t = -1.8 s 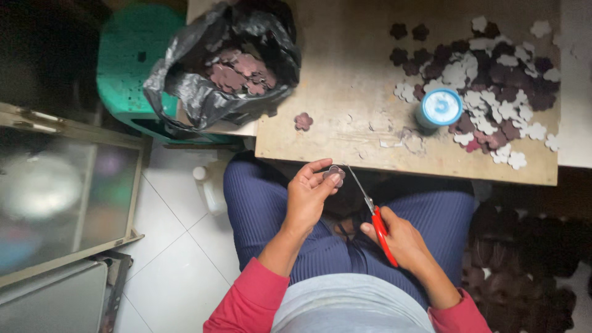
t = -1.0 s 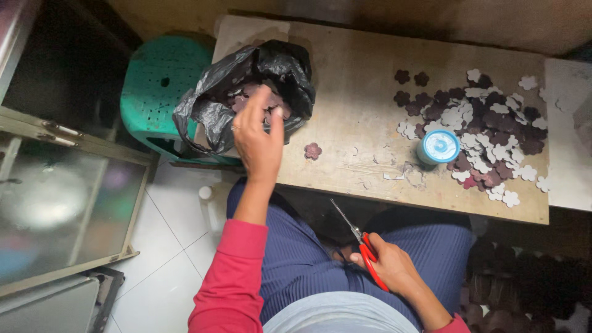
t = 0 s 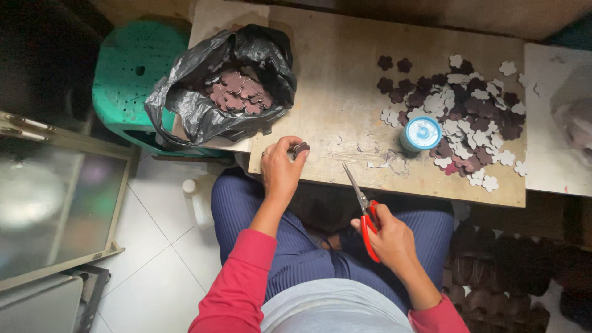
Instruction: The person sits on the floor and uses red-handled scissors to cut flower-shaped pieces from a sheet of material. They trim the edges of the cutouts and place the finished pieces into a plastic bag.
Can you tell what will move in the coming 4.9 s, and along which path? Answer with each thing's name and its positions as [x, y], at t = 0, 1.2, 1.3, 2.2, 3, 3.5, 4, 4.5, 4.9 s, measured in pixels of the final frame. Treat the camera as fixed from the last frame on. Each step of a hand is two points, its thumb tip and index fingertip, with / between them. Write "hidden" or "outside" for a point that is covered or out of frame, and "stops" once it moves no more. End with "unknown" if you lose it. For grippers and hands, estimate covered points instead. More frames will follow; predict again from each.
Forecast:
red-handled scissors: [365, 209] [373, 159] stops
brown flower cutout: [301, 149] [347, 197] [351, 201] [350, 219] [307, 157] [247, 76] hidden hidden hidden
brown flower cutout: [385, 85] [385, 85] [385, 85] [385, 85] [385, 85] [385, 85] [385, 86] [344, 164] [337, 195]
left hand: [307, 152]/[299, 142] [341, 199]/[332, 174] [343, 202]/[336, 179] [344, 229]/[335, 192] [298, 160]/[291, 142] [233, 78]/[201, 56] [310, 139]/[290, 109] [312, 150]/[311, 138] [331, 194]/[320, 174]
right hand: [353, 222]/[373, 214] [352, 209]/[365, 174] [355, 208]/[368, 177] [352, 217]/[359, 195] [354, 214]/[357, 208] [357, 166]/[355, 155] [386, 88]/[382, 77] [357, 165]/[363, 141] [355, 197]/[357, 169]

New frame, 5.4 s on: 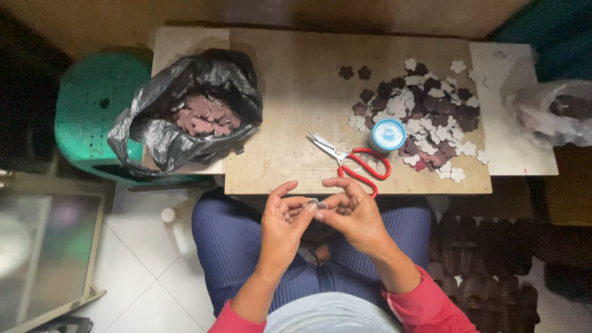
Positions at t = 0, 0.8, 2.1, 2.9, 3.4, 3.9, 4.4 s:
brown flower cutout: [315, 204] [311, 230] [323, 223] [188, 105] hidden hidden hidden
left hand: [310, 207]/[296, 185] [313, 233]/[307, 212] [318, 231]/[314, 209] [190, 91]/[173, 76] [284, 152]/[279, 123] [296, 160]/[289, 116] [290, 160]/[275, 125]
right hand: [320, 214]/[325, 184] [316, 237]/[314, 194] [334, 228]/[338, 197] [347, 210]/[353, 184] [348, 172]/[352, 157] [344, 169]/[351, 146] [365, 180]/[377, 161]

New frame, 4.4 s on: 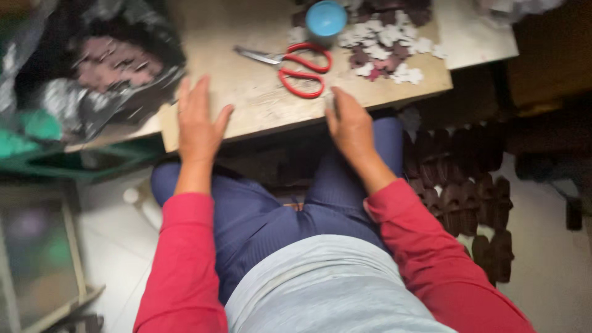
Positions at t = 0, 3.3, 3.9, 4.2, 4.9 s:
small jar with blue lid: [326, 20] [326, 20] [326, 20] [310, 35] [418, 18]
left hand: [238, 99]/[208, 60] [286, 124]/[255, 80] [309, 118]/[284, 69] [312, 119]/[285, 68] [307, 127]/[279, 82]
right hand: [324, 103]/[331, 78] [391, 167]/[418, 154] [331, 65]/[365, 7] [294, 54]/[295, 3] [394, 39]/outside

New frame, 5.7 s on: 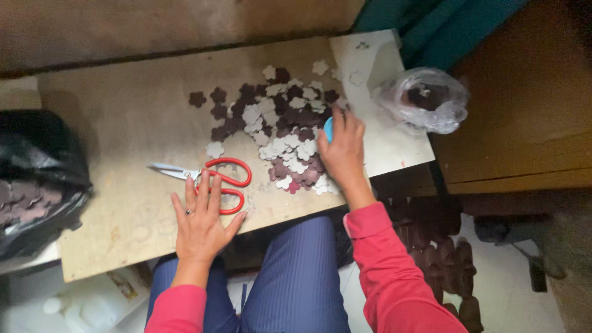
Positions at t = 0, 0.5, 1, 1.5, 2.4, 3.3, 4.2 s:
small jar with blue lid: [332, 130] [373, 129] [379, 136] stops
clear plastic bag of cutouts: [425, 100] [425, 100] [425, 100] [425, 100] [420, 96] [144, 210] [139, 209]
pinkish-brown sheet scraps with white backing: hidden hidden hidden hidden hidden [161, 206] [172, 203]
pile of brown and white flower cutouts: [285, 128] [285, 128] [279, 125] [261, 138] [269, 132] stops
left hand: [243, 213]/[215, 174] [243, 213]/[214, 174] [248, 212]/[218, 172] [255, 214]/[224, 176] [258, 217]/[228, 178] [251, 232]/[241, 211] [111, 217]/[108, 199]
right hand: [320, 132]/[339, 103] [350, 128]/[390, 95] [252, 119]/[277, 61] [290, 131]/[315, 86] [402, 116]/[439, 46] [186, 208]/[152, 183] [154, 226]/[124, 180]

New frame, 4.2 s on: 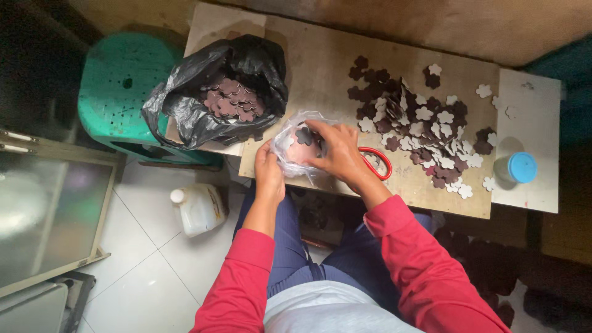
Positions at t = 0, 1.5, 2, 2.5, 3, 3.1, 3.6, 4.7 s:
clear plastic bag of cutouts: [303, 146] [302, 156] [305, 164] [307, 163] [308, 162] [308, 163] [305, 166] [304, 166]
pinkish-brown sheet scraps with white backing: [302, 153] [303, 160] [314, 151] [327, 148] [369, 120] [363, 116] [340, 126] [340, 126]
left hand: [276, 143]/[276, 128] [282, 151]/[274, 141] [284, 154]/[274, 147] [294, 156]/[273, 144] [287, 160]/[272, 147] [287, 161]/[273, 147] [287, 163]/[281, 147] [293, 181]/[243, 164]
right hand: [306, 164]/[309, 119] [322, 159]/[324, 121] [326, 157]/[333, 116] [337, 159]/[351, 116] [381, 125]/[422, 90] [367, 130]/[399, 96] [299, 173]/[319, 121] [336, 162]/[355, 126]

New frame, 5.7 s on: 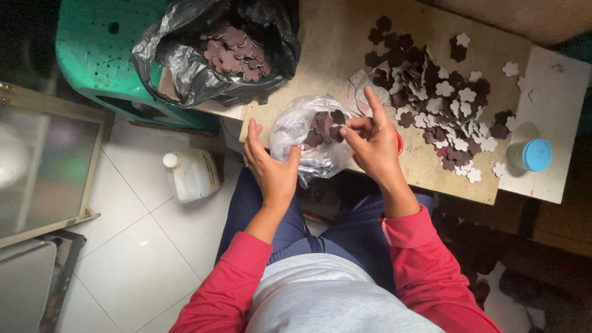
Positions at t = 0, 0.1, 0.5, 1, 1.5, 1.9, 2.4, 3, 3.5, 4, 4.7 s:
clear plastic bag of cutouts: [312, 137] [313, 137] [309, 132] [303, 128] [324, 130] [325, 129] [326, 131] [329, 134] [322, 131] stops
left hand: [295, 145]/[258, 120] [301, 144]/[283, 125] [304, 142]/[288, 95] [291, 141]/[282, 95] [311, 143]/[296, 94] [326, 145]/[299, 98] [327, 144]/[308, 100] [316, 142]/[312, 138] [304, 137]/[299, 129] [337, 151]/[331, 128] [332, 149]/[316, 136]
right hand: [344, 133]/[368, 92] [343, 137]/[365, 94] [327, 148]/[341, 94] [315, 130]/[317, 71] [359, 119]/[367, 71] [347, 123]/[365, 72] [349, 141]/[378, 90] [366, 128]/[378, 87] [337, 133]/[353, 87] [350, 139]/[366, 98] [382, 166]/[394, 134]

